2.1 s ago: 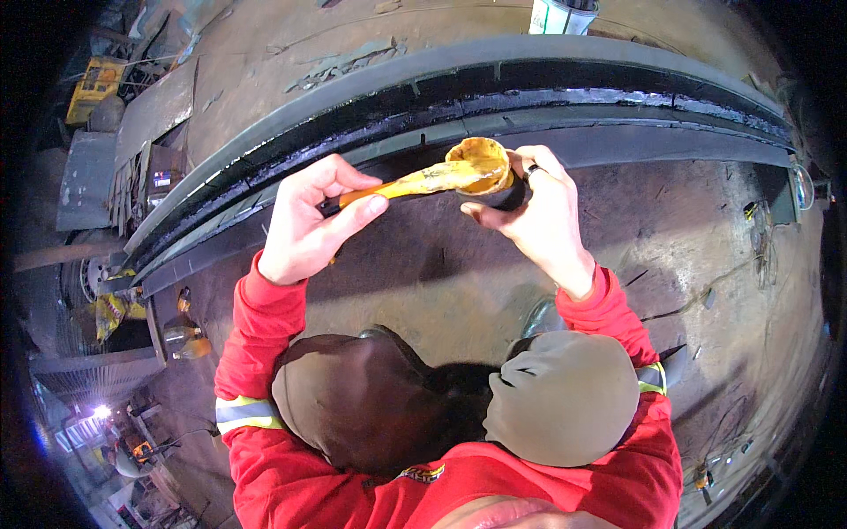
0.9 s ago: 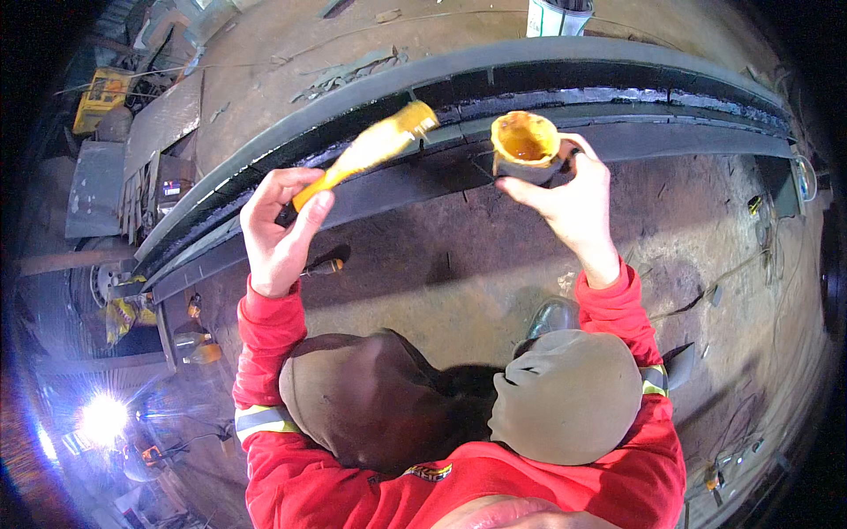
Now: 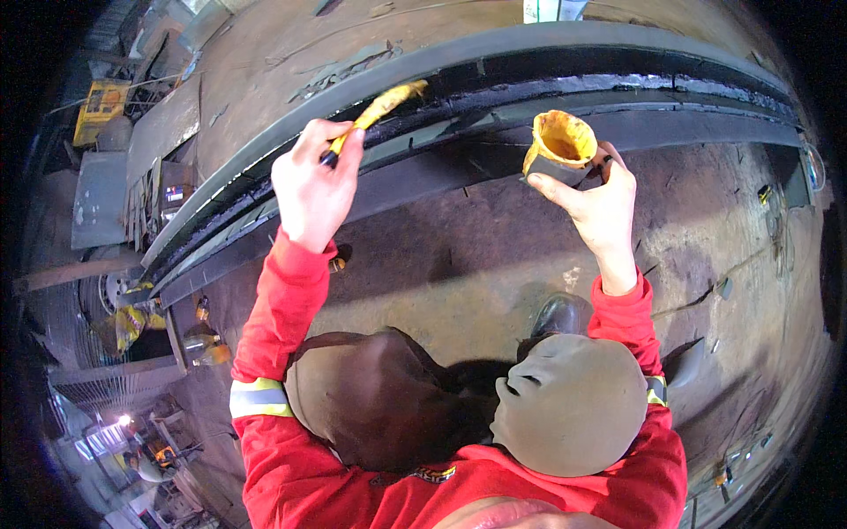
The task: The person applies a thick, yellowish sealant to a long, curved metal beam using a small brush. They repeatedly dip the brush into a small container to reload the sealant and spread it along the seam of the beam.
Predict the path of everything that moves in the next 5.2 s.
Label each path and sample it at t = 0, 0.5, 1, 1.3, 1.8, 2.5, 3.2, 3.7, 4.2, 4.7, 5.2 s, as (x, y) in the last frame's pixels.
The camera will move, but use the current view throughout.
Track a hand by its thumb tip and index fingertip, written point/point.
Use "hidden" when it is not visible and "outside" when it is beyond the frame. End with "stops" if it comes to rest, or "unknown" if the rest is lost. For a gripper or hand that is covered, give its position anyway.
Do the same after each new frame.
small yellow-handled brush: (375, 112) (400, 114) (390, 111) (394, 122) (395, 127) (363, 158) (372, 142) (377, 137) (386, 132) (375, 92) (359, 90)
small dark cup of yellow sealant: (560, 149) (564, 152) (559, 157) (557, 158) (557, 160) (565, 166) (561, 170) stops
left hand: (356, 132)/(346, 129) (386, 134)/(377, 129) (377, 136)/(366, 129) (376, 150)/(367, 141) (376, 155)/(373, 152) (347, 182)/(339, 177) (353, 170)/(348, 164) (359, 163)/(352, 162) (370, 152)/(364, 146) (350, 120)/(349, 104) (330, 108)/(329, 97)
right hand: (535, 179)/(565, 147) (539, 184)/(571, 150) (535, 185)/(567, 154) (534, 189)/(564, 156) (533, 189)/(560, 157) (540, 195)/(567, 163) (537, 200)/(564, 167) stops

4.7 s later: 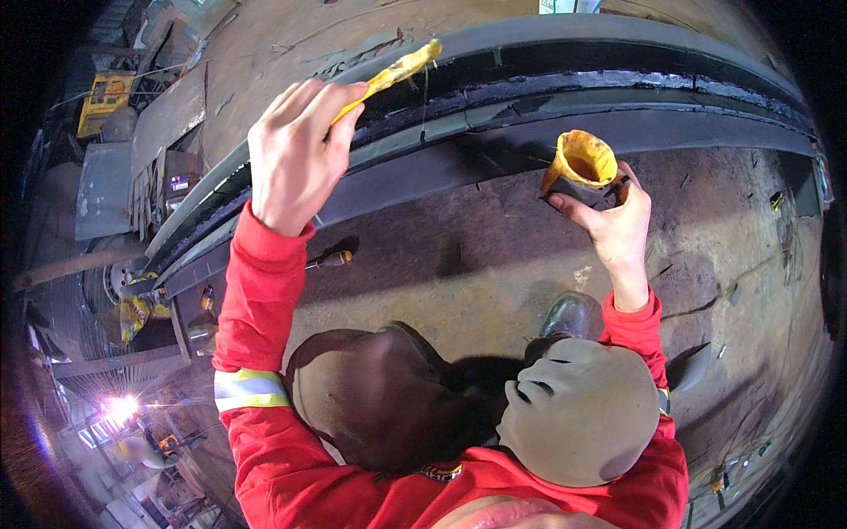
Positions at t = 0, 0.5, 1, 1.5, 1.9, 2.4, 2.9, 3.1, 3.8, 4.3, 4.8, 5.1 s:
small yellow-handled brush: (384, 79) (367, 77) (379, 76) (334, 112) (322, 115) (383, 94) (392, 124) (305, 115) (280, 152) (234, 86) (316, 55) (307, 57)
small dark cup of yellow sealant: (581, 169) (579, 170) (580, 171) (579, 176) (575, 176) (582, 175) (588, 177) (584, 178) (587, 181) (587, 177) (591, 182) (593, 182)
left hand: (357, 109)/(356, 92) (335, 97)/(334, 85) (353, 92)/(357, 74) (303, 137)/(307, 124) (296, 135)/(292, 121) (351, 109)/(345, 94) (371, 145)/(370, 129) (281, 143)/(276, 132) (267, 177)/(260, 170) (229, 119)/(220, 121) (313, 65)/(310, 77) (305, 72)/(301, 87)

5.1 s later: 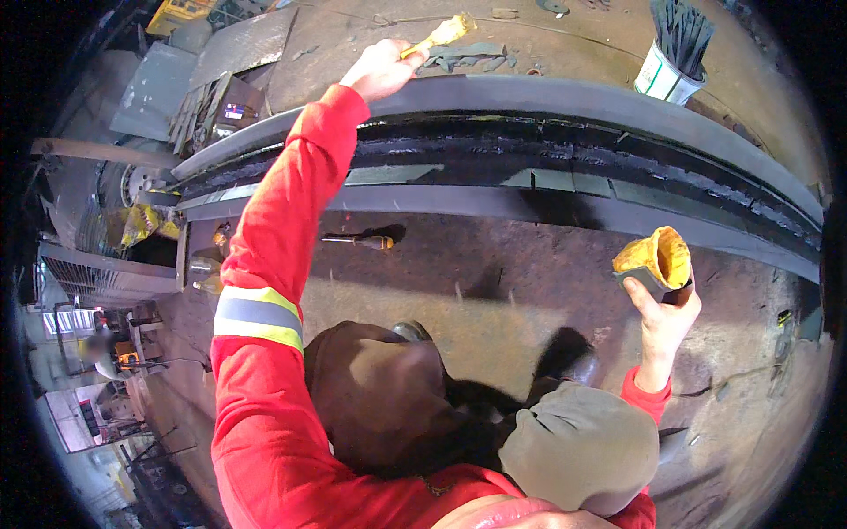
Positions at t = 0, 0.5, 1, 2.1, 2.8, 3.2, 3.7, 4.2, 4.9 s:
small yellow-handled brush: (431, 41) (428, 36) (427, 39) (419, 56) (402, 63) (604, 69) (598, 103) (414, 114) (301, 127)
small dark cup of yellow sealant: (655, 264) (653, 272) (648, 276) (653, 281) (652, 199) (630, 160) (597, 159) (515, 130) (545, 108)
left hand: (426, 54)/(413, 67) (429, 50)/(409, 67) (426, 53)/(407, 71) (418, 81)/(395, 103) (361, 96)/(358, 91) (529, 54)/(531, 21) (562, 89)/(558, 74) (377, 114)/(363, 110) (261, 147)/(273, 152)
right hand: (625, 282)/(661, 249) (621, 292)/(658, 258) (618, 296)/(654, 262) (622, 300)/(657, 266) (628, 232)/(654, 176) (624, 199)/(634, 133) (595, 202)/(609, 136) (506, 174)/(532, 115) (526, 138)/(563, 111)

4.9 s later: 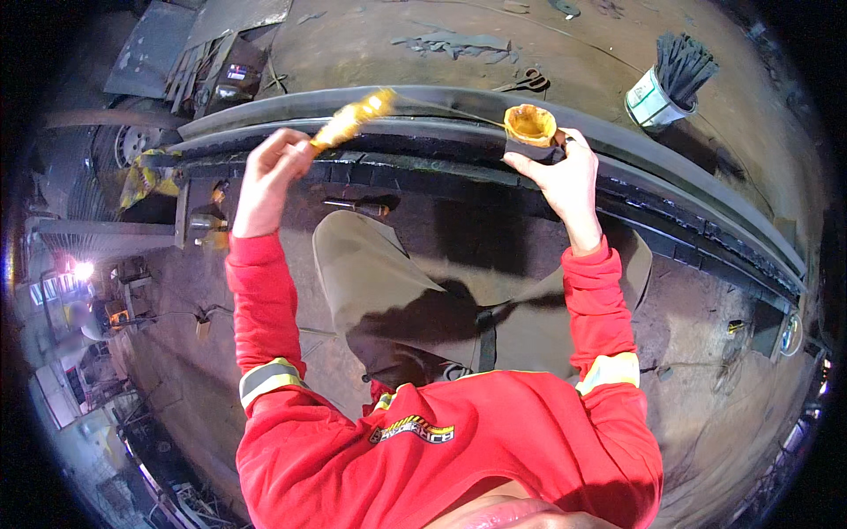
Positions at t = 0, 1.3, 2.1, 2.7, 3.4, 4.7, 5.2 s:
small yellow-handled brush: (337, 130) (434, 145) (428, 165) (448, 187) (443, 153) (467, 174) (463, 198)
small dark cup of yellow sealant: (529, 134) (566, 134) (564, 131) (567, 134) (570, 131) (578, 130) (579, 130)
left hand: (305, 144)/(312, 147) (420, 134)/(408, 121) (415, 166)/(397, 161) (431, 195)/(418, 193) (439, 126)/(437, 121) (459, 172)/(443, 161) (444, 208)/(437, 207)
right hand: (510, 157)/(544, 135) (546, 154)/(580, 134) (544, 154)/(578, 133) (546, 156)/(582, 135) (549, 153)/(582, 130) (556, 150)/(591, 129) (557, 151)/(591, 133)

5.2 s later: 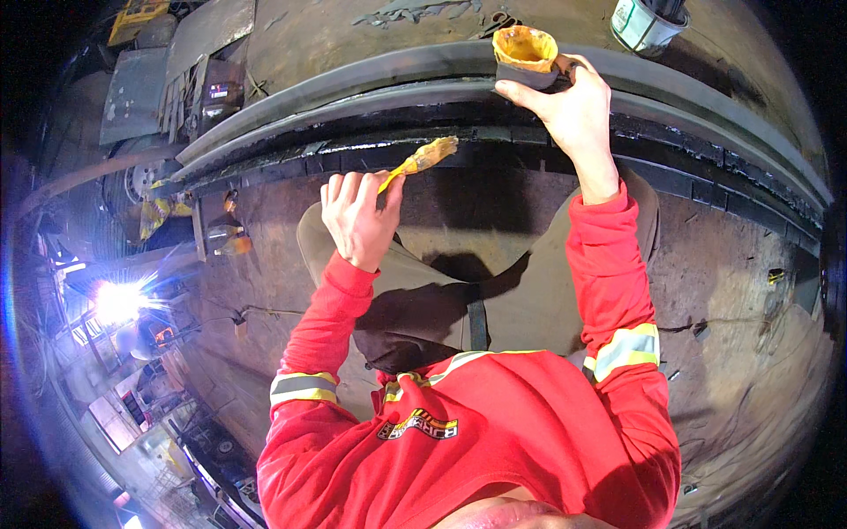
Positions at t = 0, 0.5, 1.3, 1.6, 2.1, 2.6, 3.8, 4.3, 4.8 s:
small yellow-handled brush: (413, 164) (436, 108) (481, 120) (494, 117) (493, 124) (462, 131) (311, 127) (299, 136) (294, 141)
small dark cup of yellow sealant: (525, 58) (527, 54) (538, 49) (539, 49) (536, 48) (541, 52) (555, 63) (523, 72) (472, 73)
left hand: (397, 178)/(385, 180) (420, 120)/(420, 111) (458, 120)/(457, 111) (468, 119)/(470, 111) (466, 119)/(470, 109) (453, 122)/(433, 117) (309, 122)/(304, 113) (284, 142)/(288, 133) (274, 140)/(281, 136)
right hand: (502, 87)/(546, 58) (503, 82)/(548, 54) (510, 76)/(554, 52) (513, 76)/(555, 52) (511, 76)/(555, 52) (515, 78)/(561, 55) (528, 86)/(562, 58) (496, 98)/(526, 63) (451, 104)/(474, 63)

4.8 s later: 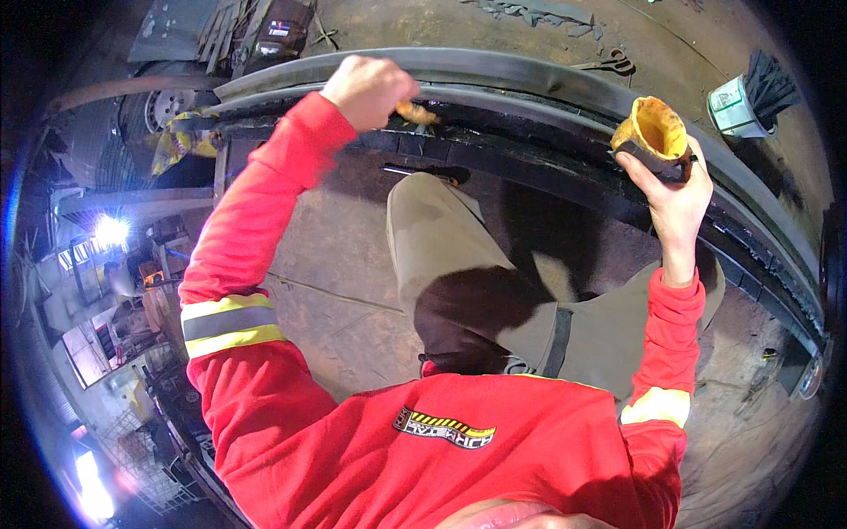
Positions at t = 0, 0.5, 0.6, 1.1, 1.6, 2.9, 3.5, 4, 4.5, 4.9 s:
small yellow-handled brush: (408, 111) (397, 121) (393, 111) (422, 118) (429, 107) (537, 140) (520, 143) (625, 211) (770, 295) (748, 266)
small dark cup of yellow sealant: (652, 139) (652, 152) (652, 152) (653, 158) (654, 161) (655, 162) (682, 210) (721, 258) (737, 271) (740, 265)
left hand: (381, 101)/(393, 100) (378, 114)/(383, 107) (376, 108)/(377, 102) (407, 109)/(399, 104) (410, 109)/(405, 103) (521, 123)/(514, 112) (503, 134)/(498, 124) (604, 225)/(605, 208) (757, 300)/(763, 291) (737, 271)/(747, 254)
right hand: (624, 156)/(655, 129) (624, 167)/(655, 143) (623, 168)/(654, 143) (625, 175)/(656, 148) (625, 178)/(657, 150) (622, 177)/(663, 158) (657, 223)/(695, 208) (702, 277)/(732, 253) (721, 290)/(753, 256) (723, 286)/(751, 253)

